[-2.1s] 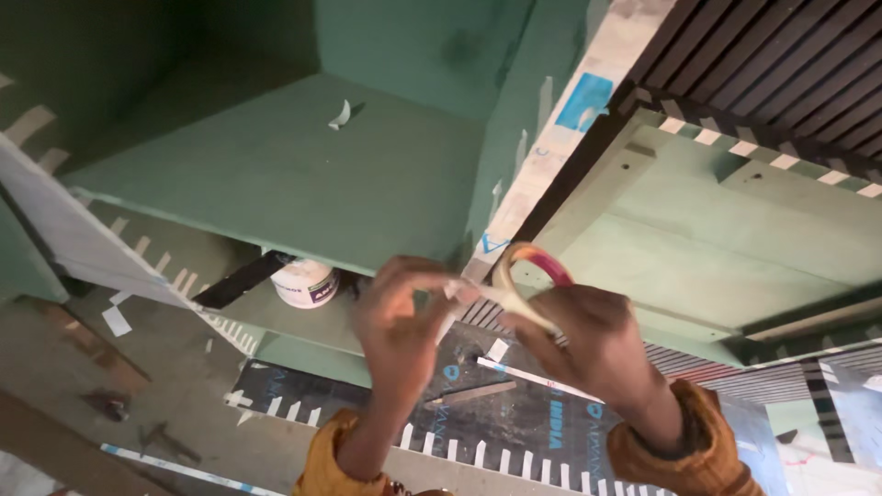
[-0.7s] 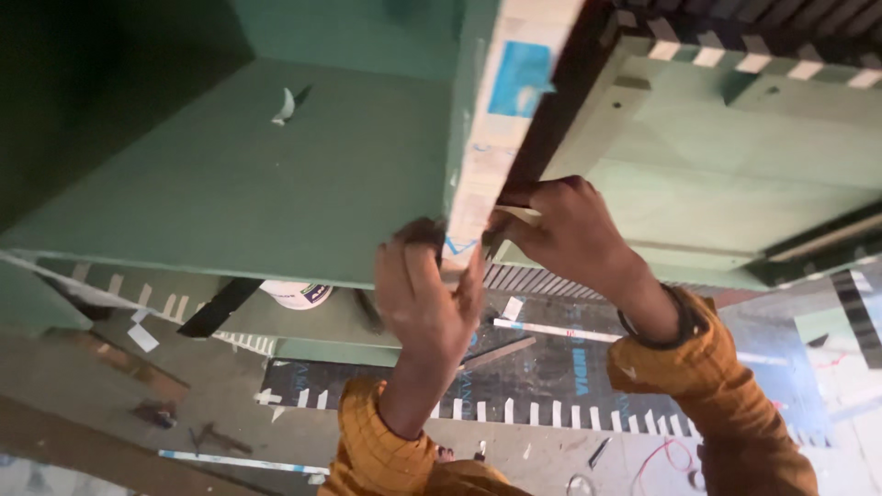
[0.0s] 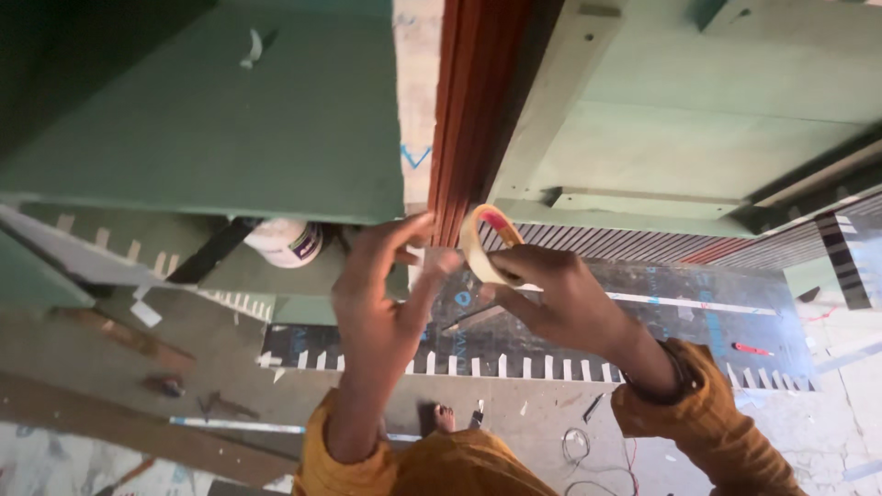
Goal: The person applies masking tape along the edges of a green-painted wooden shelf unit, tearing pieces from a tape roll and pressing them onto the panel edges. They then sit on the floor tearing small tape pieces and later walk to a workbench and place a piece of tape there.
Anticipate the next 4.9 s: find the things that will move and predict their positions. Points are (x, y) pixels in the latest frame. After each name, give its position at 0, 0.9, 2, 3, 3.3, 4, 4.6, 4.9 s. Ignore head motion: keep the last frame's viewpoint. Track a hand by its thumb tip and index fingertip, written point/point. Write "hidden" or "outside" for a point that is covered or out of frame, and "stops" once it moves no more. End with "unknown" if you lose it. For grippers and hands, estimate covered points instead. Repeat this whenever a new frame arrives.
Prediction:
masking tape roll: (492, 248) (480, 190) hidden (478, 285) (476, 241) hidden hidden (489, 239)
left hand: (446, 254)/(422, 214) (390, 187)/(387, 189) (445, 181)/(400, 163) (439, 287)/(427, 279) (397, 234)/(387, 233) (415, 203)/(417, 201) (450, 224)/(417, 223) (447, 225)/(406, 220)
right hand: (491, 298)/(494, 266) (449, 206)/(459, 182) (465, 187)/(465, 184) (464, 337)/(480, 315) (458, 266)/(468, 261) (480, 209)/(481, 201) (472, 211)/(470, 207) (497, 230)/(502, 242)

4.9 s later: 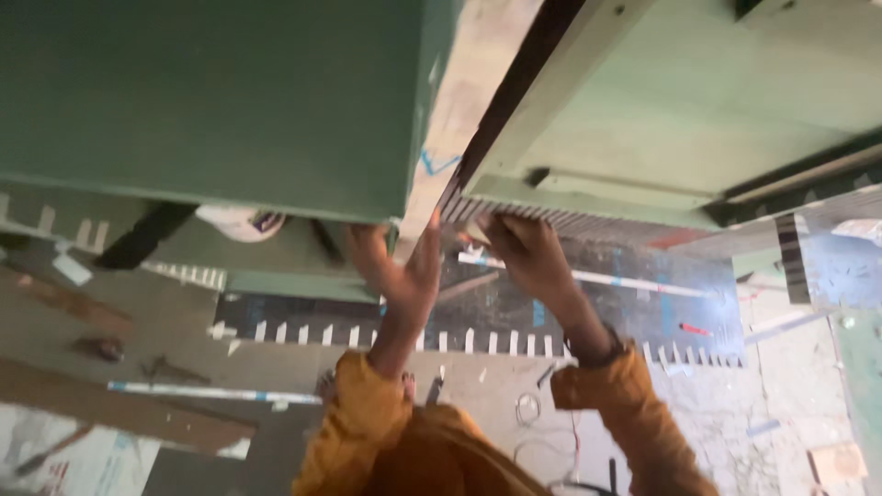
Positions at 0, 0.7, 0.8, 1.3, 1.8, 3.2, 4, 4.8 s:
masking tape roll: (477, 230) (491, 266) (479, 277) (467, 262) (472, 220) (495, 254) (468, 253) (471, 247)
left hand: (436, 218)/(390, 210) (423, 248)/(386, 221) (403, 265)/(382, 241) (392, 262)/(377, 263) (405, 203)/(394, 201) (428, 206)/(392, 194) (371, 239)/(357, 244) (417, 240)/(395, 240)
right hand: (486, 222)/(490, 235) (483, 293)/(487, 270) (470, 309)/(476, 283) (454, 283)/(454, 263) (448, 226)/(446, 214) (495, 261)/(491, 252) (448, 265)/(458, 261) (455, 210)/(460, 210)

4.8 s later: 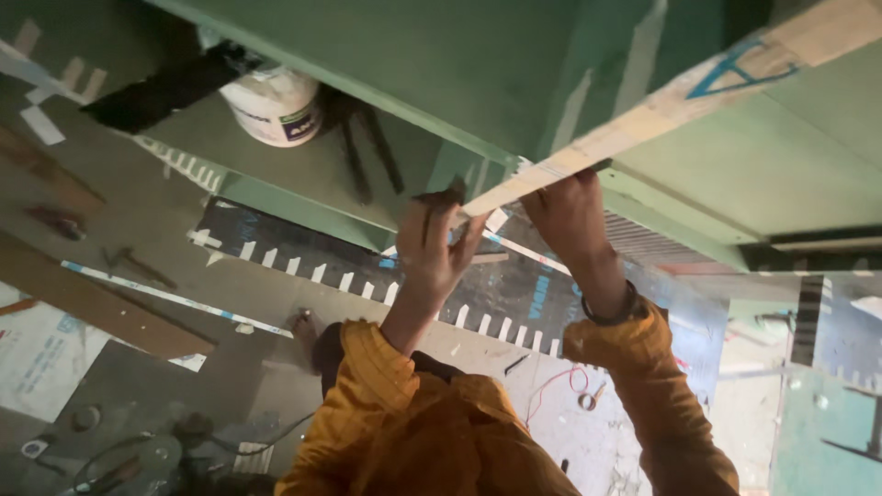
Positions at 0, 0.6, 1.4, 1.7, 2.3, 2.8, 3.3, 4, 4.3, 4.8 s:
masking tape roll: (528, 223) (527, 219) (486, 260) (480, 256) hidden hidden (502, 245) (480, 262) (469, 257) (476, 237)
left hand: (485, 200)/(460, 192) (504, 184)/(455, 170) (475, 297)/(463, 262) (419, 214)/(408, 215) (457, 166)/(450, 159) (478, 188)/(451, 167) (479, 194)/(450, 177) (473, 279)/(463, 238) (427, 229)/(419, 227) (411, 185)/(398, 182)
right hand: (519, 178)/(524, 179) (533, 189)/(531, 218) (473, 302)/(477, 272) (462, 280)/(466, 264) (483, 190)/(495, 198) (487, 195)/(498, 198) (514, 220)/(500, 239) (471, 293)/(470, 268) (442, 269)/(445, 251) (436, 226)/(446, 230)

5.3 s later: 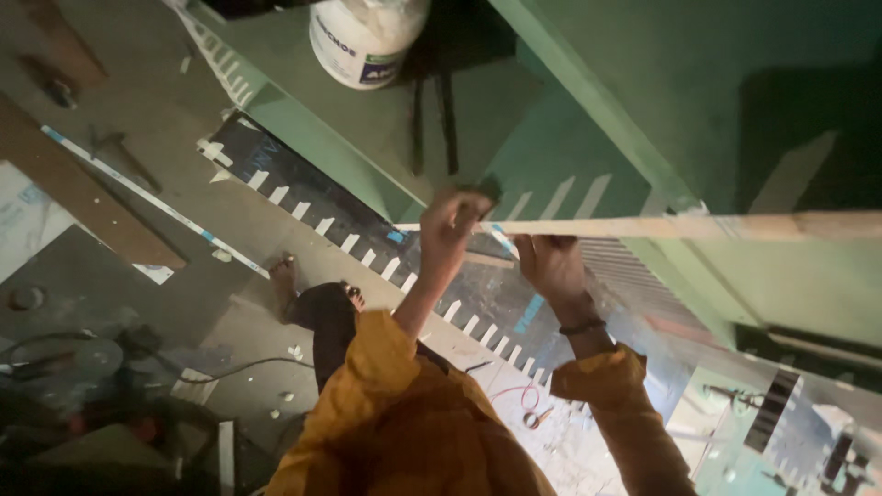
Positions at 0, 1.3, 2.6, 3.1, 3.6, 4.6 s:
masking tape roll: hidden (556, 332) (475, 332) (464, 295) (462, 291) (456, 270)
left hand: (502, 168)/(506, 160) (544, 215)/(546, 184) (373, 245)/(374, 242) (365, 202)/(361, 195) (385, 213)/(392, 208) (433, 277)/(450, 264)
right hand: (502, 215)/(501, 200) (589, 289)/(544, 300) (480, 325)/(480, 315) (457, 287)/(463, 283) (456, 278)/(458, 282) (443, 271)/(454, 265)

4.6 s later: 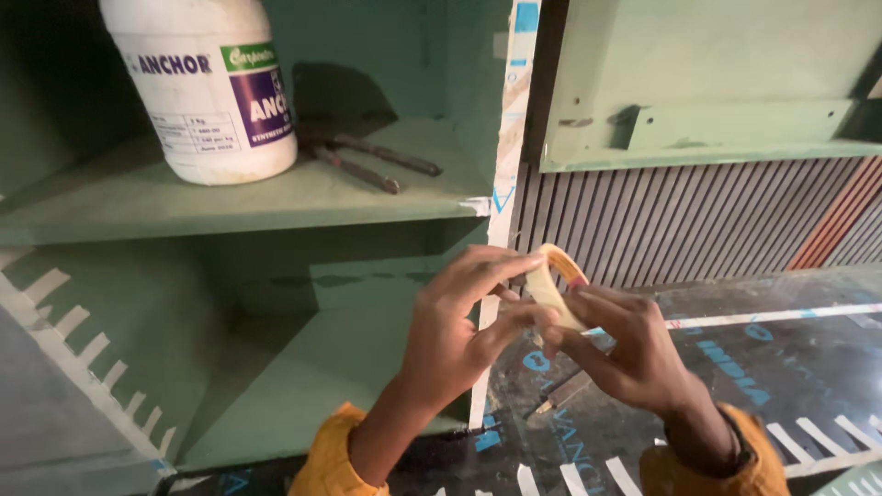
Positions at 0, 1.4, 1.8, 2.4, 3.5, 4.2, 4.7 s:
masking tape roll: (558, 287) (542, 120) (546, 134) hidden (573, 188) (555, 184) (538, 173)
left hand: (544, 315)/(535, 257) (503, 68)/(455, 67) (532, 91)/(486, 47) (519, 63)/outside (583, 198)/(549, 169) (458, 136)/(447, 146) (455, 134)/(455, 106)
right hand: (553, 334)/(553, 315) (525, 119)/(534, 128) (527, 113)/(536, 139) (510, 107)/(513, 117) (563, 237)/(552, 199) (527, 190)/(538, 176) (517, 176)/(524, 184)

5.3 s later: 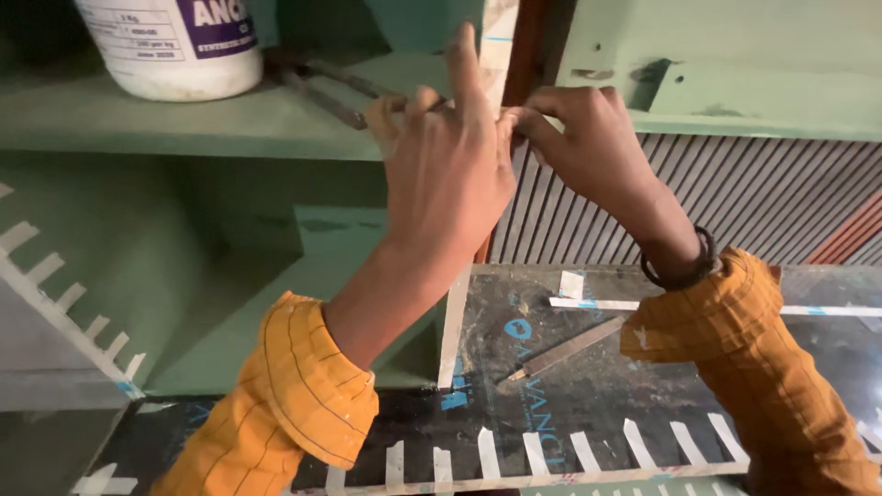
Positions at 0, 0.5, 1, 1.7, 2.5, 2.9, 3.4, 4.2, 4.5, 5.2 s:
masking tape roll: (531, 121) (540, 125) (550, 129) (549, 260) (527, 256) (523, 243) (542, 194) (537, 171) (542, 171) (547, 221)
left hand: (509, 106)/(462, 10) (485, 76)/outside (504, 26)/outside (473, 252)/(473, 250) (493, 269)/(479, 256) (489, 253)/(464, 231) (438, 140)/(418, 134) (457, 150)/(448, 140) (497, 151)/(463, 166) (503, 181)/(448, 150)
right hand: (511, 108)/(515, 118) (503, 105)/(506, 118) (560, 85)/(546, 127) (553, 300)/(558, 283) (522, 323)/(537, 297) (535, 293)/(534, 277) (520, 203)/(533, 213) (511, 165)/(517, 179) (512, 163)/(529, 186) (554, 213)/(556, 240)

